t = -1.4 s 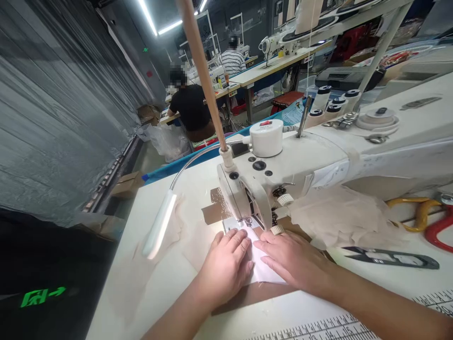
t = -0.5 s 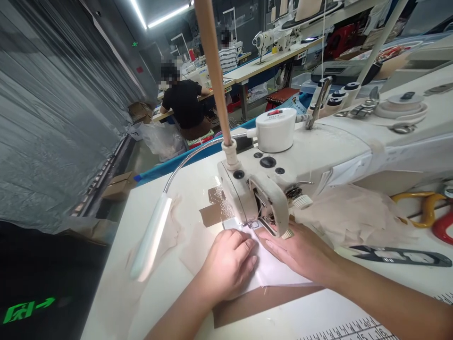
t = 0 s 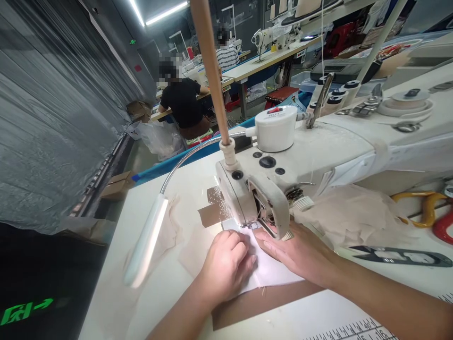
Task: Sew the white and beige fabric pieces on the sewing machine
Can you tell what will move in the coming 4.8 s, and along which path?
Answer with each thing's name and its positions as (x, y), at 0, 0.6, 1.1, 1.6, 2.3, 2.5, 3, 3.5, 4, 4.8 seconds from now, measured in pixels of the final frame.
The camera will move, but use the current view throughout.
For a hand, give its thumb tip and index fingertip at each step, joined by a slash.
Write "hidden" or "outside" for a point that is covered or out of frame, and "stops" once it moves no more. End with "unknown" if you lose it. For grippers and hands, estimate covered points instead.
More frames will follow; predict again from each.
left hand: (254, 255)/(252, 258) (246, 245)/(251, 252) (246, 248)/(250, 253) (251, 251)/(257, 240) (251, 253)/(255, 240) (250, 251)/(256, 241) (253, 255)/(256, 243) (256, 264)/(256, 243) (254, 263)/(257, 244) (248, 255)/(255, 243)
right hand: (266, 237)/(263, 242) (267, 238)/(261, 242) (264, 240)/(260, 248) (266, 241)/(258, 244) (272, 240)/(257, 239) (274, 240)/(259, 239) (269, 239)/(256, 235) (272, 243)/(256, 238) (277, 247)/(254, 238) (277, 243)/(254, 236)

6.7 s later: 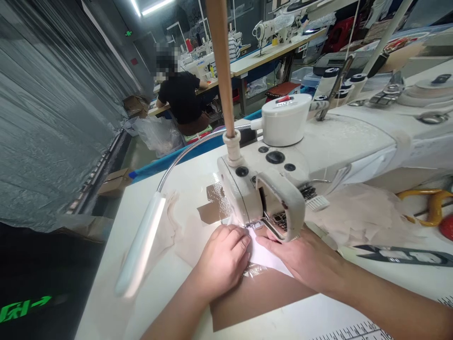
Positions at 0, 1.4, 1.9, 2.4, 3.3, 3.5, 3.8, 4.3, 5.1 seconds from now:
white and beige fabric piece: (256, 251) (254, 242) (256, 244) (255, 240) (255, 240) (254, 238) (253, 236) (253, 235) (225, 213)
left hand: (249, 249)/(253, 244) (247, 247)/(249, 251) (248, 249)/(255, 245) (248, 246)/(253, 244) (246, 247)/(253, 245) (247, 246)/(252, 245) (245, 246)/(250, 242) (246, 248)/(257, 238) (242, 247)/(252, 235)

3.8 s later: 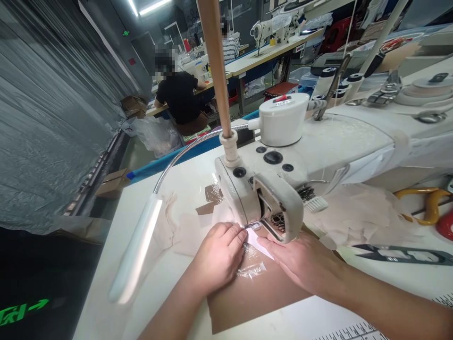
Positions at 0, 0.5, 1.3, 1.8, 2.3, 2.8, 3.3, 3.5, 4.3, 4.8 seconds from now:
white and beige fabric piece: (251, 236) (251, 236) (223, 214) (226, 228) (228, 230) (227, 230) (228, 228) (226, 228) stops
left hand: (244, 246)/(249, 242) (244, 248)/(256, 238) (241, 247)/(250, 235) (268, 273)/(273, 253) (270, 274)/(269, 247) (270, 273)/(270, 248) (262, 280)/(267, 255) (259, 279)/(265, 254) stops
right hand: (275, 245)/(252, 238) (271, 245)/(254, 241) (272, 238)/(260, 241) (292, 252)/(279, 256) (287, 241)/(286, 255) (285, 244)/(283, 255) (287, 253)/(272, 258) (289, 261)/(268, 263) (284, 255)/(262, 251) (288, 259)/(264, 257)

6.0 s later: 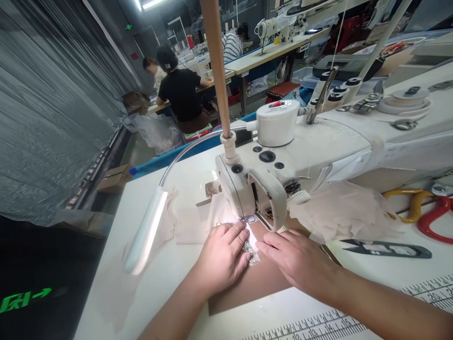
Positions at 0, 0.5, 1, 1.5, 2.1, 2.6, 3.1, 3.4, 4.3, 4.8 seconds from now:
white and beige fabric piece: (217, 214) (217, 209) (215, 209) (214, 210) (214, 208) (213, 206) (213, 204) (212, 204) (221, 271) (232, 300)
left hand: (251, 254)/(252, 233) (248, 249)/(249, 225) (248, 251)/(251, 233) (244, 246)/(248, 229) (245, 246)/(249, 232) (242, 240)/(245, 236) (239, 235)/(243, 230) (238, 234)/(242, 230) (223, 313)/(232, 298) outside/(253, 318)
right hand: (279, 250)/(261, 251) (275, 241)/(253, 237) (266, 238)/(253, 236) (262, 227)/(247, 226) (260, 223)/(248, 225) (267, 227)/(246, 224) (268, 227)/(252, 231) (263, 226)/(249, 228) (264, 233)/(249, 234) (262, 247)/(245, 247)

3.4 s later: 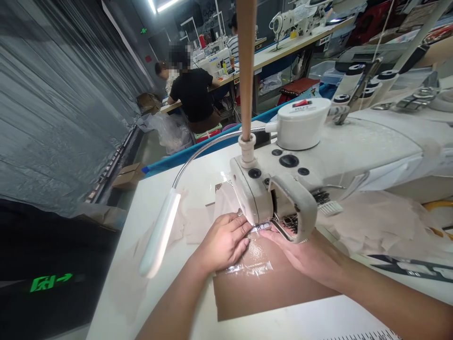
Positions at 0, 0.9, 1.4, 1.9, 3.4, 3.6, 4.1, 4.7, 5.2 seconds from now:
white and beige fabric piece: (223, 206) (231, 277) (243, 309) (241, 318) (272, 301) stops
left hand: (249, 240)/(254, 235) (233, 321)/(243, 306) outside/(264, 330) outside (263, 259)/(265, 241) (262, 255)/(262, 236) (260, 258)/(262, 243) (259, 255)/(263, 250) (255, 253)/(257, 254)
right hand: (277, 232)/(261, 234) (278, 240)/(262, 240) (276, 256)/(257, 254) (312, 305)/(301, 319) (279, 259)/(276, 266) (277, 256)/(273, 262) (282, 261)/(280, 269) (283, 247)/(269, 246) (280, 246)/(275, 256)

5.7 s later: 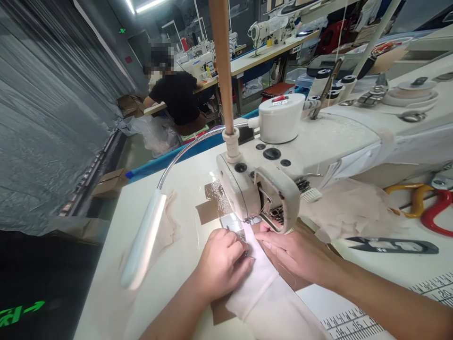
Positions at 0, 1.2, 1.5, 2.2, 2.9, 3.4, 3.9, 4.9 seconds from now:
white and beige fabric piece: (263, 292) (264, 290) (264, 290) (264, 286) (263, 287) (262, 284) (262, 283) (265, 280)
left hand: (250, 256)/(249, 253) (251, 252)/(256, 235) (252, 253)/(254, 236) (251, 252)/(253, 234) (249, 250)/(254, 238) (251, 256)/(253, 236) (250, 256)/(253, 241) (245, 249)/(255, 237)
right hand: (266, 238)/(257, 244) (266, 238)/(262, 246) (268, 240)/(261, 245) (267, 239)/(254, 241) (268, 236)/(255, 237) (279, 243)/(257, 239) (280, 241)/(262, 242) (283, 241)/(257, 238)

